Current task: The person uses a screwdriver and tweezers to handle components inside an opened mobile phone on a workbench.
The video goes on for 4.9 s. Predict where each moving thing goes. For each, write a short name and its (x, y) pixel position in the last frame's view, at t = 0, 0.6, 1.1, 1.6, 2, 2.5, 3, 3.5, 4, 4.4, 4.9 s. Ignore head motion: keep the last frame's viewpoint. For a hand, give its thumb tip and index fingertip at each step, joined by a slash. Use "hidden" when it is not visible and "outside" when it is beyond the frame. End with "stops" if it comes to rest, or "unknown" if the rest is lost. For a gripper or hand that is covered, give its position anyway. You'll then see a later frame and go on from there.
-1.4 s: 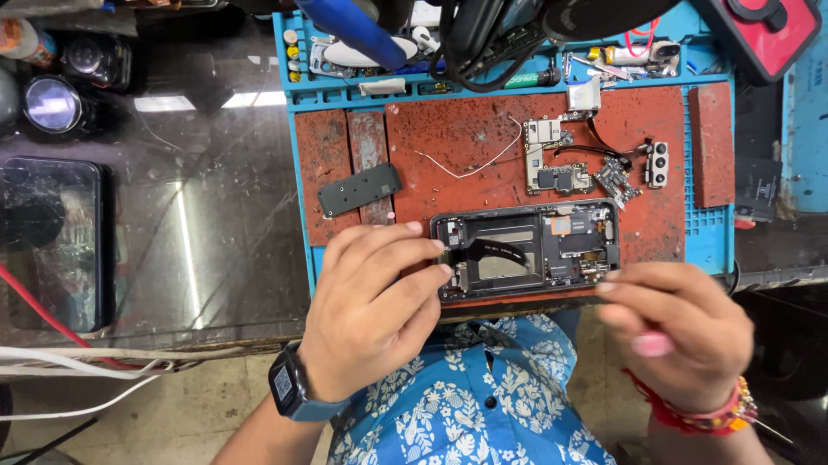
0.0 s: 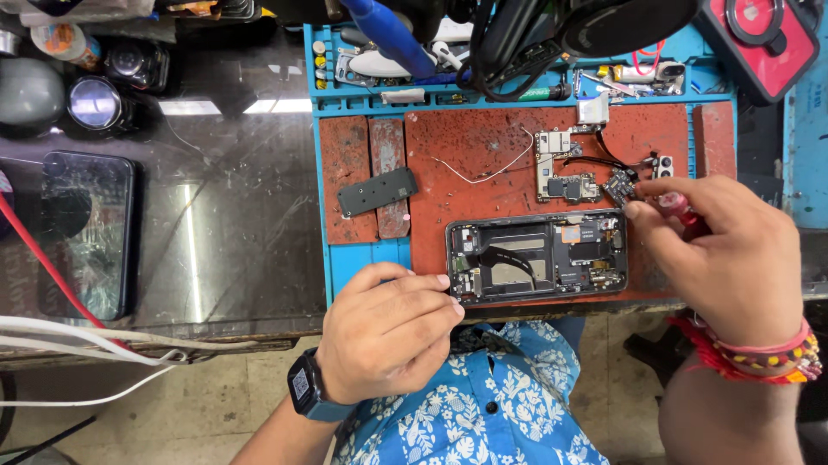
red precision screwdriver: (679, 209) (701, 203) (615, 314) (618, 367) (575, 316) (574, 311) (577, 306) (543, 326) (510, 326) (507, 332) (509, 333)
small black circuit board: (621, 190) (631, 193) (527, 306) (508, 334) (481, 304) (480, 299) (481, 297) (474, 276) (466, 271) stops
left hand: (446, 318)/(453, 310) (458, 292)/(457, 273) (460, 304)/(458, 277) (480, 348)/(457, 281) (480, 341)/(461, 279) (478, 344)/(454, 288) (465, 316)/(451, 289) (456, 290)/(451, 270) (448, 281)/(446, 263) (447, 281)/(447, 261) (453, 285)/(448, 263)
right hand: (639, 211)/(647, 193) (645, 206)/(659, 205) (548, 329)/(560, 310) (531, 352)/(549, 338) (511, 321)/(513, 303) (516, 331)/(514, 313) (522, 316)/(513, 300) (499, 312)/(498, 292) (485, 316)/(479, 288) (480, 321)/(477, 290) (491, 327)/(483, 301)

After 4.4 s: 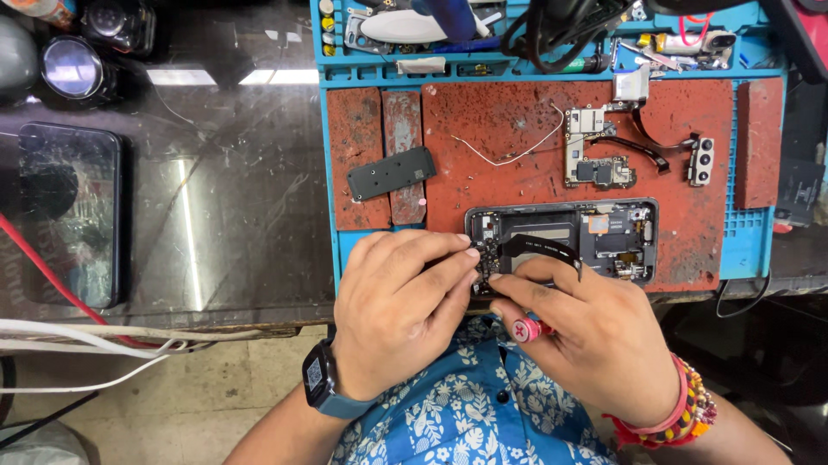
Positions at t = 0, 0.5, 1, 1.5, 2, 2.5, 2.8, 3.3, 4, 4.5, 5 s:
phone in red and black case: (805, 26) (805, 26) (805, 26) (805, 26) (827, 24) outside hidden hidden hidden (803, 27) (789, 46)
left hand: (467, 275)/(470, 255) (473, 280)/(470, 257) (472, 279)/(475, 258) (479, 284)/(481, 256) (483, 285)/(485, 260) (479, 283)/(480, 258) (477, 284)/(479, 258) (474, 286)/(479, 259) (475, 286)/(477, 261) (472, 275)/(474, 254) (476, 273)/(476, 253)
right hand: (499, 317)/(497, 284) (510, 324)/(504, 298) (508, 321)/(506, 296) (514, 320)/(512, 292) (785, 59)/(801, 51) (751, 52)/(765, 47) (754, 46)/(768, 44) (768, 36)/(782, 36) (750, 29)/(766, 33) (741, 10)/(754, 37) outside/(827, 287)

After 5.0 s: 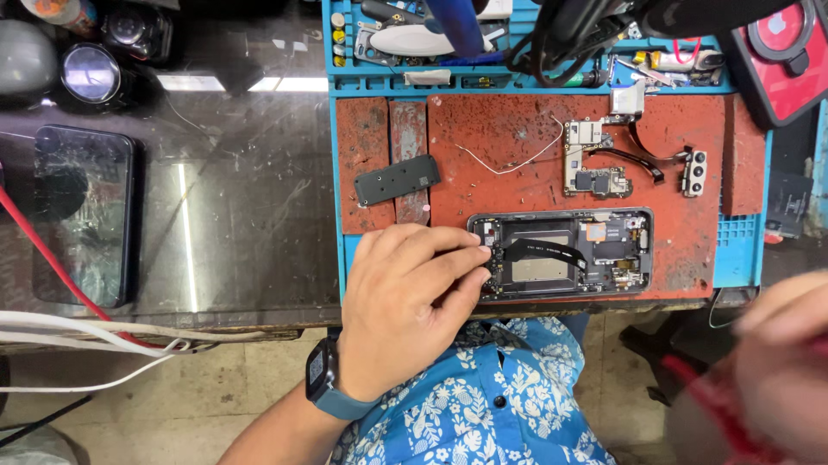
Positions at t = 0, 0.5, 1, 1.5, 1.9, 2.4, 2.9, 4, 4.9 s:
red precision screwdriver: hidden (580, 317) (572, 314) (564, 306) (570, 311) (532, 315) (547, 346) (528, 319) (541, 322)
small black circuit board: (494, 269) (488, 274) (489, 275) (492, 273) (488, 275) (487, 285) (497, 280) (497, 277) (491, 274)
left hand: (481, 276)/(481, 257) (468, 267)/(482, 247) (472, 269)/(482, 251) (479, 271)/(488, 247) (473, 272)/(482, 256) (464, 290)/(469, 273) (473, 325)/(475, 301) (486, 341)/(494, 297) (501, 334)/(480, 281)
right hand: (827, 324)/(817, 290) (536, 312)/(539, 281) (529, 311)/(530, 272) (536, 308)/(535, 274) (535, 314)/(540, 279) (496, 311)/(502, 283) (521, 314)/(523, 293) (515, 291)/(509, 270) (505, 310)/(515, 274)

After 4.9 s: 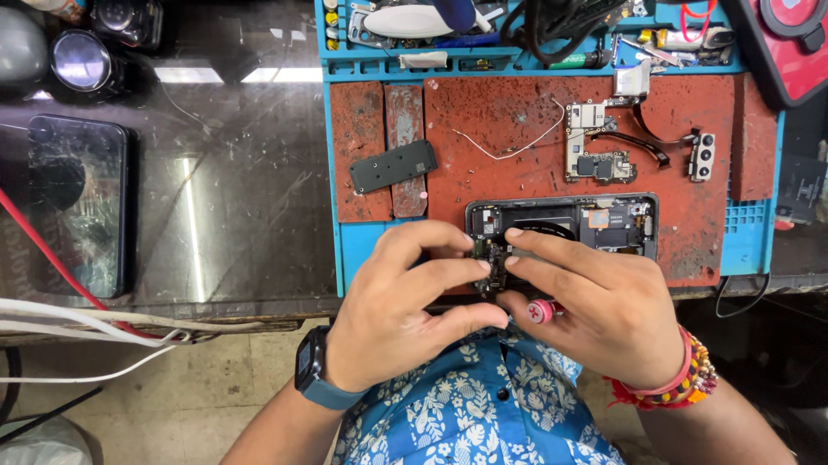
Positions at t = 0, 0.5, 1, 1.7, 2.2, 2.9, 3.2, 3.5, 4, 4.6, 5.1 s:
red precision screwdriver: (543, 311) (526, 309) (527, 305) (547, 305) (675, 307) (580, 314) (580, 302) (583, 300) (611, 300) (595, 311) (580, 311)
left hand: (501, 323)/(480, 269) (493, 305)/(481, 273) (494, 309)/(491, 261) (479, 281)/(482, 256) (473, 271)/(478, 243) (458, 263)/(466, 237) (464, 267)/(472, 244) (468, 267)/(475, 238) (474, 266)/(481, 241) (491, 303)/(494, 254) (499, 306)/(488, 243)
right hand: (506, 299)/(517, 262) (511, 304)/(503, 268) (507, 303)/(508, 268) (523, 284)/(520, 269) (622, 268)/(599, 252) (581, 361)/(571, 310) (577, 343)/(568, 295) (582, 344)/(572, 292) (626, 345)/(612, 294) (615, 351)/(597, 307) (588, 356)/(573, 307)

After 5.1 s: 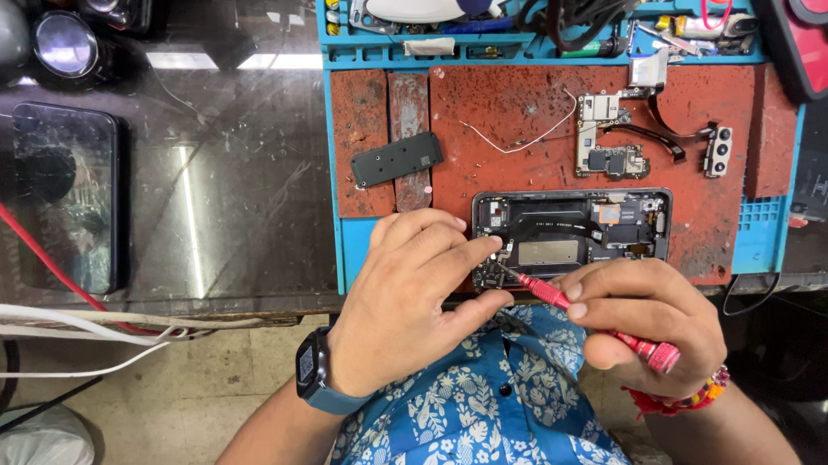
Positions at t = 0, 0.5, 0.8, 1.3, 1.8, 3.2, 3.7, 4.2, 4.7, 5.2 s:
red precision screwdriver: (589, 314) (586, 302) (587, 299) (588, 297) (598, 306) (547, 288) (529, 319) (534, 317) (526, 323) (518, 324)
left hand: (503, 307)/(492, 242) (502, 304)/(495, 227) (507, 303)/(490, 232) (504, 292)/(495, 230) (503, 282)/(488, 222) (477, 275)/(481, 246) (471, 276)/(483, 247) (474, 271)/(486, 244) (476, 270)/(481, 245) (482, 301)/(481, 245)
right hand: (596, 362)/(581, 309) (590, 351)/(580, 297) (588, 344)/(578, 291) (593, 344)/(581, 292) (615, 354)/(600, 301) (513, 286)/(518, 242) (518, 304)/(501, 276) (508, 292)/(508, 271) (506, 293)/(505, 272) (511, 305)/(495, 275)

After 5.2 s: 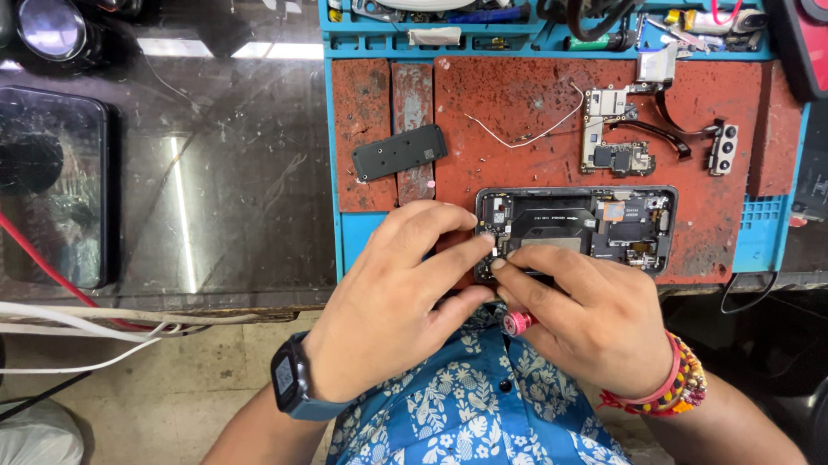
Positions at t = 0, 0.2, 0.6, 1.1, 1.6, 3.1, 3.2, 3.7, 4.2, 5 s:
red precision screwdriver: (520, 323) (520, 326) (519, 325) (520, 320) (517, 320) (522, 330) (526, 332) (578, 359) (597, 307) (585, 317)
small black circuit board: (493, 252) (493, 253) (488, 259) (489, 260) (489, 264) (492, 253) (492, 254) (491, 235) stops
left hand: (484, 300)/(485, 242) (487, 297)/(489, 236) (485, 301)/(487, 237) (487, 300)/(488, 238) (486, 299)/(488, 241) (495, 297)/(496, 243) (494, 294)/(495, 242) (503, 297)/(493, 242) (505, 294)/(489, 244) (508, 292)/(495, 245)
right hand: (512, 303)/(498, 273) (509, 299)/(500, 271) (506, 292)/(496, 254) (516, 307)/(498, 262) (523, 310)/(494, 257) (520, 324)/(498, 271) (519, 322)/(498, 270) (537, 337)/(541, 297) (554, 293)/(585, 291) (540, 303)/(571, 305)

